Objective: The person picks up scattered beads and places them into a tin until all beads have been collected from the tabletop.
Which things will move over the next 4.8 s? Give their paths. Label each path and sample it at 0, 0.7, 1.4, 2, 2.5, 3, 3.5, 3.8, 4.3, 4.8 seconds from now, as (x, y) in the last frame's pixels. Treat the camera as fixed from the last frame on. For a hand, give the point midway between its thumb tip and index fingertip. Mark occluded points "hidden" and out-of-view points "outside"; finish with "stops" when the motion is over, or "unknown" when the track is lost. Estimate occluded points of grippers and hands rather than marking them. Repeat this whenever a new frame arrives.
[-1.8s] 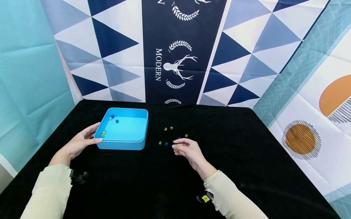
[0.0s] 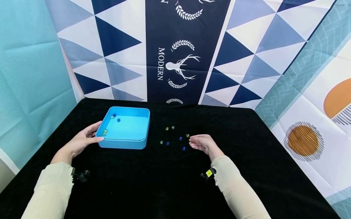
yellow-green glass bead: hidden (190, 138) (186, 132) (179, 129) (169, 128) (157, 129) (144, 130) (139, 129) hidden hidden
right hand: (196, 139) (196, 137) (191, 133) (184, 130) (175, 129) (163, 130) (149, 131) (143, 130) (141, 130) (146, 133)

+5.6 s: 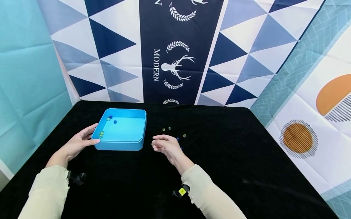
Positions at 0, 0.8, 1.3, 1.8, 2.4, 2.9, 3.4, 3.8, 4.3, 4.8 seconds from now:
green glass bead: (184, 136) (184, 136) (184, 136) (184, 136) (184, 136) (184, 135) (184, 135) (185, 132) (182, 130) (175, 129)
right hand: (159, 140) (175, 140) (183, 137) (188, 133) (192, 134) (190, 135) (190, 135) (191, 132) (189, 130) (181, 130)

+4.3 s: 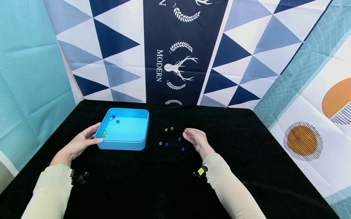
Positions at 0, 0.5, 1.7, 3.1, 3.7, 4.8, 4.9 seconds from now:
green glass bead: (185, 130) (178, 130) (154, 128) (112, 122) stops
right hand: (192, 131) (183, 131) (159, 128) (144, 132) (151, 138) (170, 150) (172, 151)

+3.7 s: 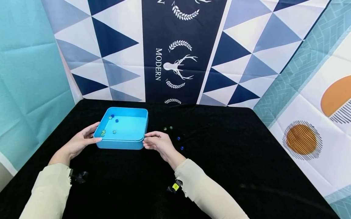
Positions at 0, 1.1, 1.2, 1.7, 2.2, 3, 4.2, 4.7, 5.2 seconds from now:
blue glass bead: (182, 148) (182, 148) (182, 148) (182, 148) (182, 148) (182, 148) (170, 135) (159, 130) (143, 127)
right hand: (150, 137) (169, 149) (171, 150) (181, 156) (188, 155) (188, 149) (175, 135) (164, 131) (148, 128)

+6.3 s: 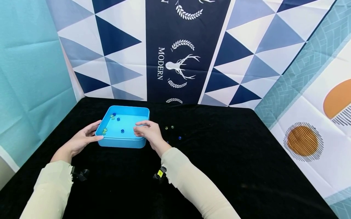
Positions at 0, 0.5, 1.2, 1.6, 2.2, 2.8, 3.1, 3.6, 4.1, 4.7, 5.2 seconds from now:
right hand: (140, 126) (147, 129) (157, 132) (161, 133) (171, 133) (177, 133) (180, 134) (184, 136) (185, 138) (186, 135) (187, 132)

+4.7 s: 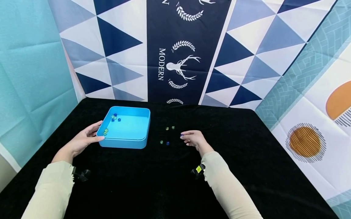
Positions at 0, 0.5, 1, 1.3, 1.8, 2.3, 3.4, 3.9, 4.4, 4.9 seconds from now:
blue glass bead: (182, 135) (182, 133) (178, 131) (175, 130) (170, 128) (165, 129) (148, 127) (140, 127) (136, 127) (122, 132)
right hand: (187, 136) (187, 133) (183, 131) (180, 130) (175, 130) (170, 129) (152, 128) (145, 127) stops

